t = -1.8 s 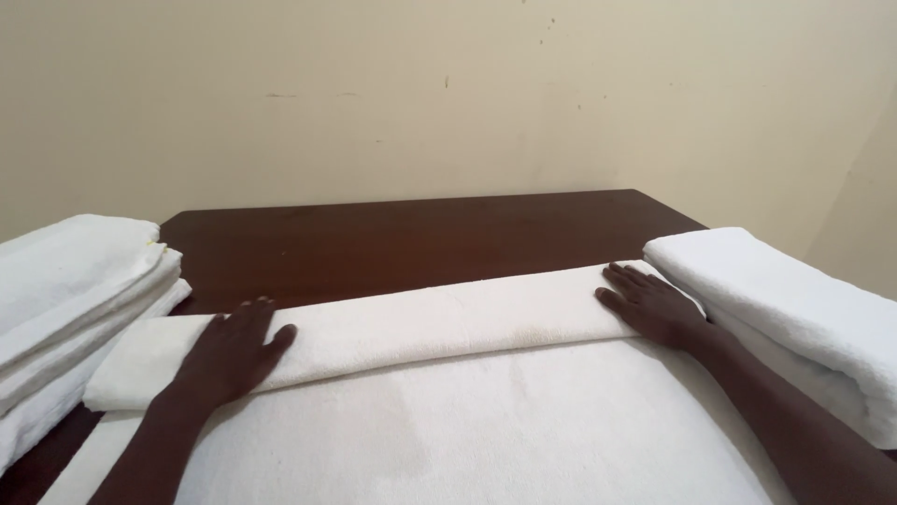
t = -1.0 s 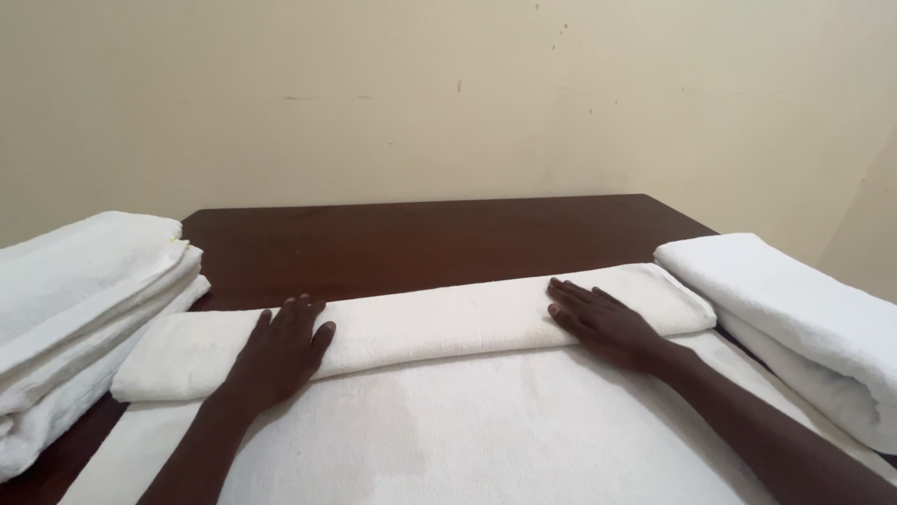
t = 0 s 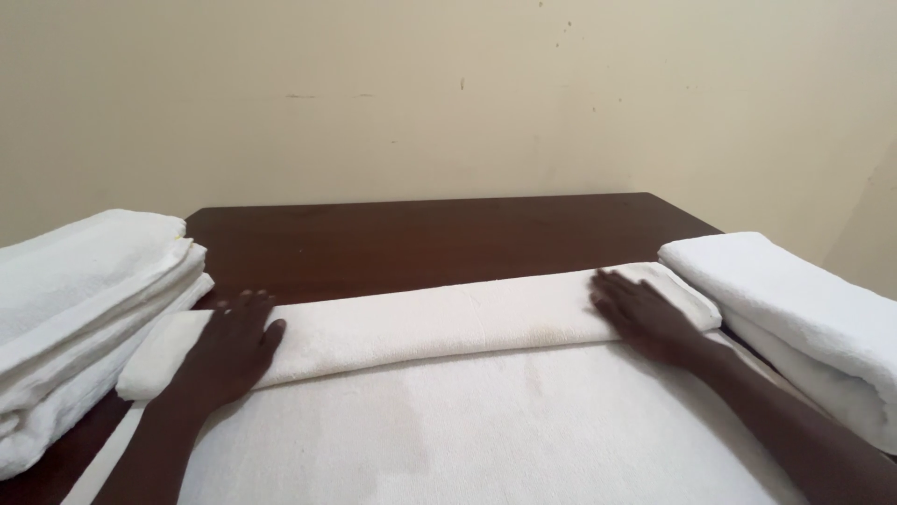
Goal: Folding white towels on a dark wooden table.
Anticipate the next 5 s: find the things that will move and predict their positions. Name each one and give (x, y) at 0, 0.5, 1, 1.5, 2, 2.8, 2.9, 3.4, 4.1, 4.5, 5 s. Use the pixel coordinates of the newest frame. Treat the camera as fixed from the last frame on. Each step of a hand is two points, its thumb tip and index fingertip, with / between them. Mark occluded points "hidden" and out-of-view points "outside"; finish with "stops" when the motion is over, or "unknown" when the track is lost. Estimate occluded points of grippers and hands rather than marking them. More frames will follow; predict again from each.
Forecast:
white towel with woven band: (448, 393) (451, 393) (445, 381) (450, 365) (448, 351) (453, 369) (449, 369) (447, 379) stops
left hand: (278, 329)/(265, 299) (280, 329)/(271, 301) (280, 316)/(277, 292) (252, 311)/(255, 276) (231, 314)/(237, 277) (436, 333)/(412, 293) (425, 332)/(396, 292) (332, 318)/(309, 297) (326, 319)/(306, 295) (407, 361)/(376, 295) (325, 317)/(313, 287)
right hand: (600, 304)/(594, 280) (636, 308)/(622, 284) (607, 304)/(567, 263) (606, 276)/(591, 242) (655, 278)/(632, 246) (495, 324)/(494, 290) (530, 310)/(528, 280) (633, 298)/(623, 276) (570, 294)/(572, 265) (557, 317)/(548, 284) (610, 299)/(599, 279)

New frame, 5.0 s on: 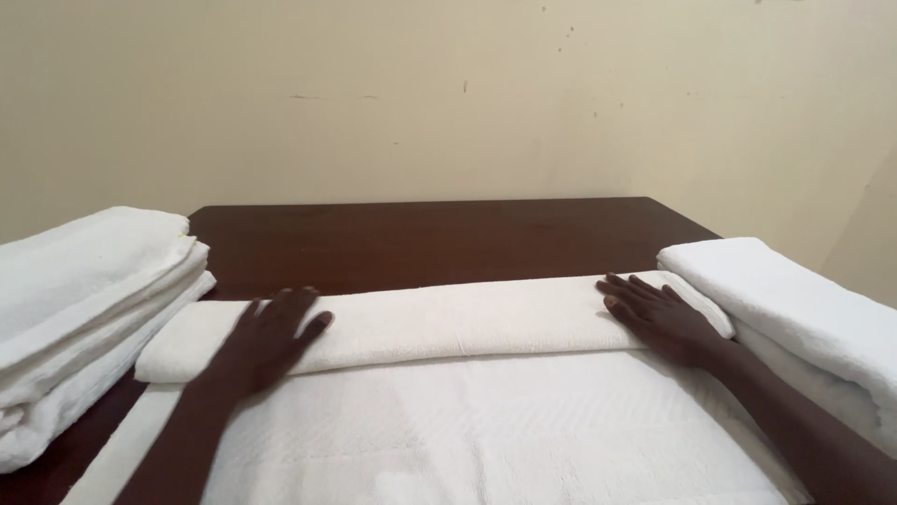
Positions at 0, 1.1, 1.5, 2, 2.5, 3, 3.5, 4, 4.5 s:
white towel with woven band: (448, 386) (456, 341) (445, 357) (470, 372) (456, 373) (448, 369) stops
left hand: (322, 323)/(310, 292) (281, 291)/(272, 243) (203, 345)/(224, 310) (321, 347)/(321, 304) (413, 358)/(396, 313) (261, 337)/(252, 318) (382, 392)/(380, 327) (399, 445)/(414, 390) (280, 426)/(337, 397)
right hand: (611, 308)/(600, 287) (602, 274)/(604, 238) (665, 321)/(648, 277) (603, 335)/(597, 285) (579, 343)/(587, 303) (644, 322)/(634, 297) (594, 356)/(585, 309) (555, 428)/(532, 357) (685, 419)/(638, 389)

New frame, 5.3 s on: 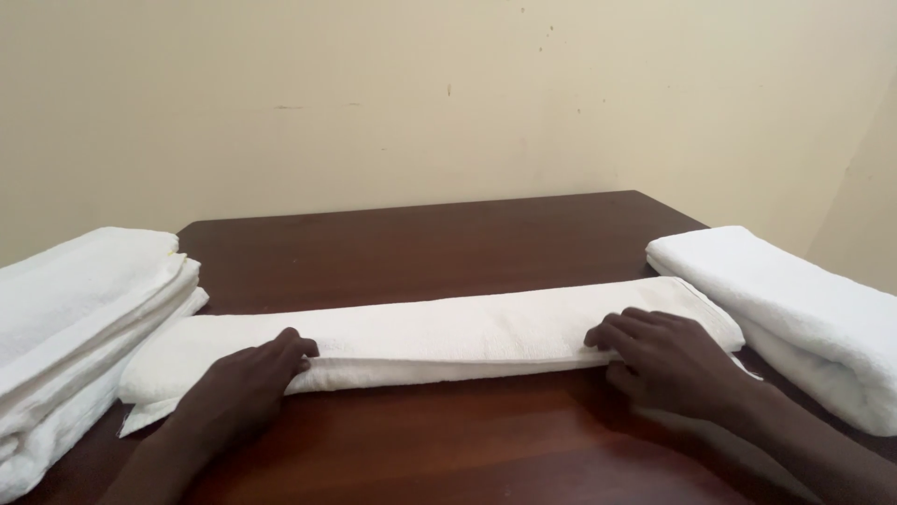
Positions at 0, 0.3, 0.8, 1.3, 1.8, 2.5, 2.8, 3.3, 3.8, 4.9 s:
white towel with woven band: (437, 339) (440, 339) (434, 340) (435, 335) (438, 338) (437, 347) (434, 345) (431, 351) (430, 354) (374, 332)
left hand: (299, 375)/(308, 352) (248, 376)/(235, 359) (223, 366)/(194, 363) (221, 358)/(192, 355) (211, 359)/(187, 346) (389, 375)/(372, 328) (382, 384)/(378, 335) (267, 349)/(261, 315) (222, 343)/(143, 338) (161, 173)/(96, 149)
right hand: (607, 373)/(591, 345) (634, 334)/(626, 324) (638, 398)/(617, 358) (608, 365)/(597, 347) (654, 312)/(657, 310) (516, 370)/(516, 316) (546, 347)/(541, 303) (607, 324)/(591, 292) (607, 323)/(592, 293) (379, 340)/(398, 310)

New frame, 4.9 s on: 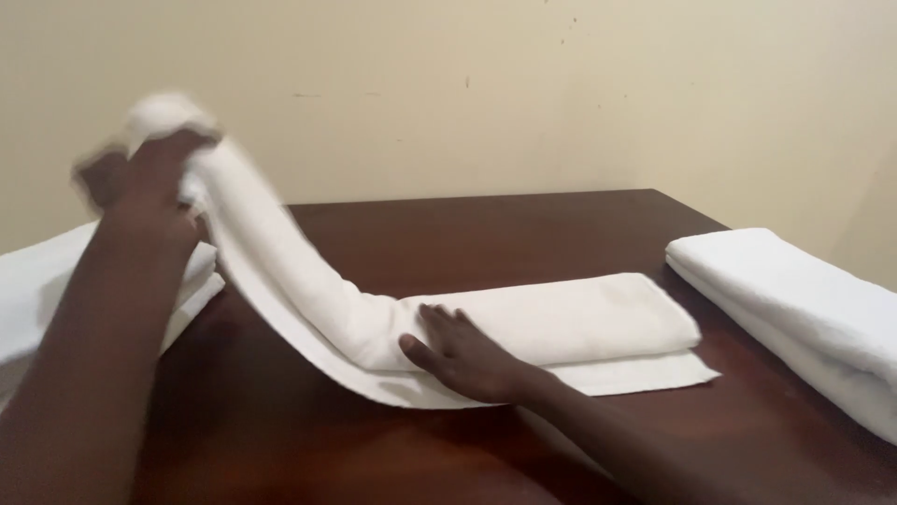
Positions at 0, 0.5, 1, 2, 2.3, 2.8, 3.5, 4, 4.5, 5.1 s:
white towel with woven band: (406, 330) (546, 330) (563, 326) (555, 342) (549, 339) (541, 343) (537, 349) (541, 356) (548, 353) (539, 365)
left hand: (215, 166)/(157, 141) (504, 378)/(494, 283) (466, 345)/(482, 296) (458, 341)/(481, 310) (443, 333)/(436, 291) (432, 360)/(461, 315) (479, 325)/(488, 287) (513, 324)/(492, 285) (465, 307)/(441, 282) (444, 297)/(432, 314)
right hand: (412, 338)/(430, 309) (698, 255)/(616, 259) (643, 280)/(664, 262) (572, 314)/(576, 277) (545, 350)/(552, 293) (589, 316)/(610, 279) (588, 300)/(602, 260) (576, 331)/(584, 289) (642, 318)/(647, 300) (651, 314)/(638, 331)

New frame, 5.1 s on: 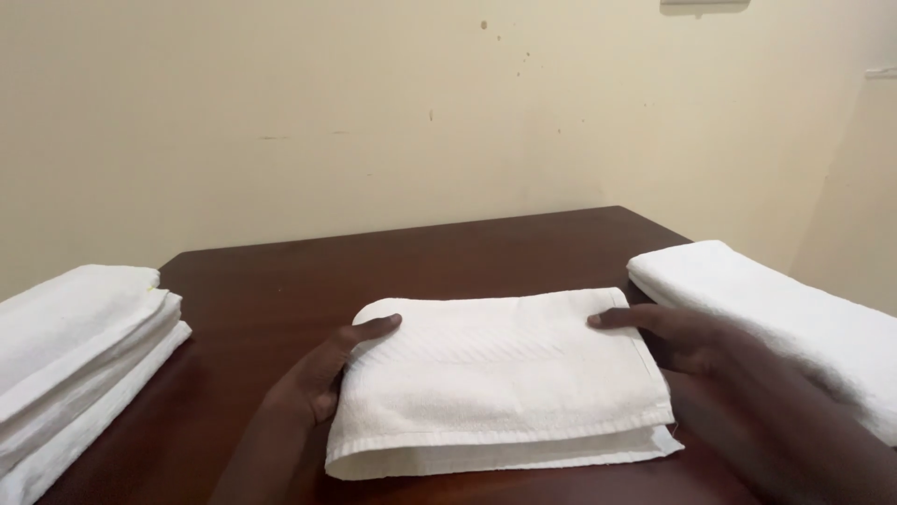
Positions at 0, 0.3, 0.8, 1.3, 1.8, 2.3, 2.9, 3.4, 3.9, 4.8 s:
white towel with woven band: (498, 379) (476, 358) (467, 380) (457, 379) (462, 383) (460, 380) (472, 395) (496, 386) (683, 315) (880, 265)
left hand: (396, 321)/(390, 339) (396, 334)/(387, 317) (369, 337)/(366, 322) (398, 432)/(407, 333) (427, 389)/(418, 342) (440, 385)/(415, 327) (443, 350)/(384, 336) (504, 356)/(423, 321) (616, 297)/(530, 245) (859, 266)/(728, 238)
right hand: (596, 318)/(590, 335) (584, 329)/(576, 290) (623, 345)/(584, 342) (575, 383)/(521, 322) (523, 402)/(501, 339) (554, 444)/(519, 326) (542, 340)/(547, 330) (533, 344)/(538, 318) (637, 261)/(618, 225) (841, 226)/(814, 218)

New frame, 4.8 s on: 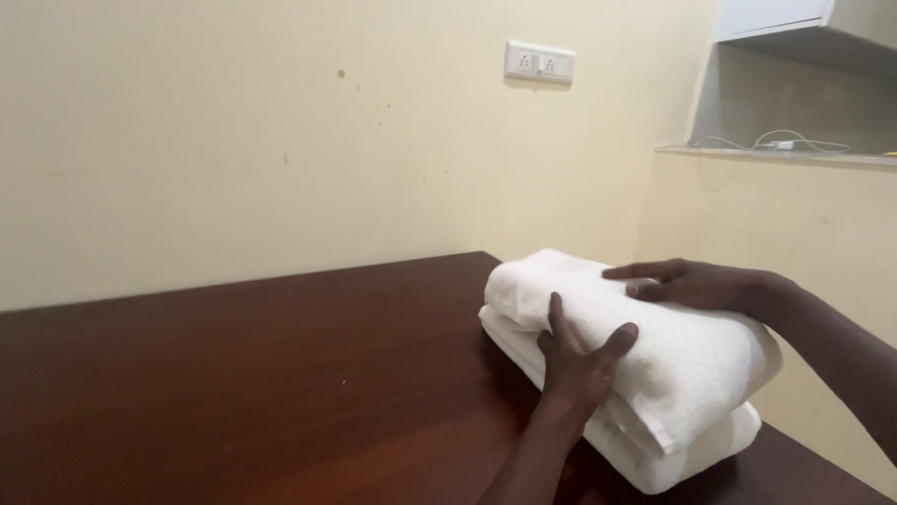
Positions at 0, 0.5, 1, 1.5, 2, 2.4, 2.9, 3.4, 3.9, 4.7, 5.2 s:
white towel with woven band: (638, 334) (630, 330) (584, 336) (513, 347) (513, 347) (513, 347) (513, 347) (513, 347) (513, 347) (571, 332) (570, 319)
white towel with yellow tag: outside outside outside outside (186, 480) (175, 504) (360, 426) (216, 450) (223, 442) (233, 446) (233, 446)
folded white towel: (624, 414) (624, 414) (624, 414) (624, 414) (624, 414) (624, 414) (624, 414) (624, 414) (624, 414) (567, 403) (565, 384)
left hand: (633, 328)/(544, 300) (409, 372)/(369, 351) (141, 410)/(128, 406) outside outside outside outside outside outside outside outside
right hand: (622, 288)/(606, 279) (598, 310)/(579, 293) outside unknown

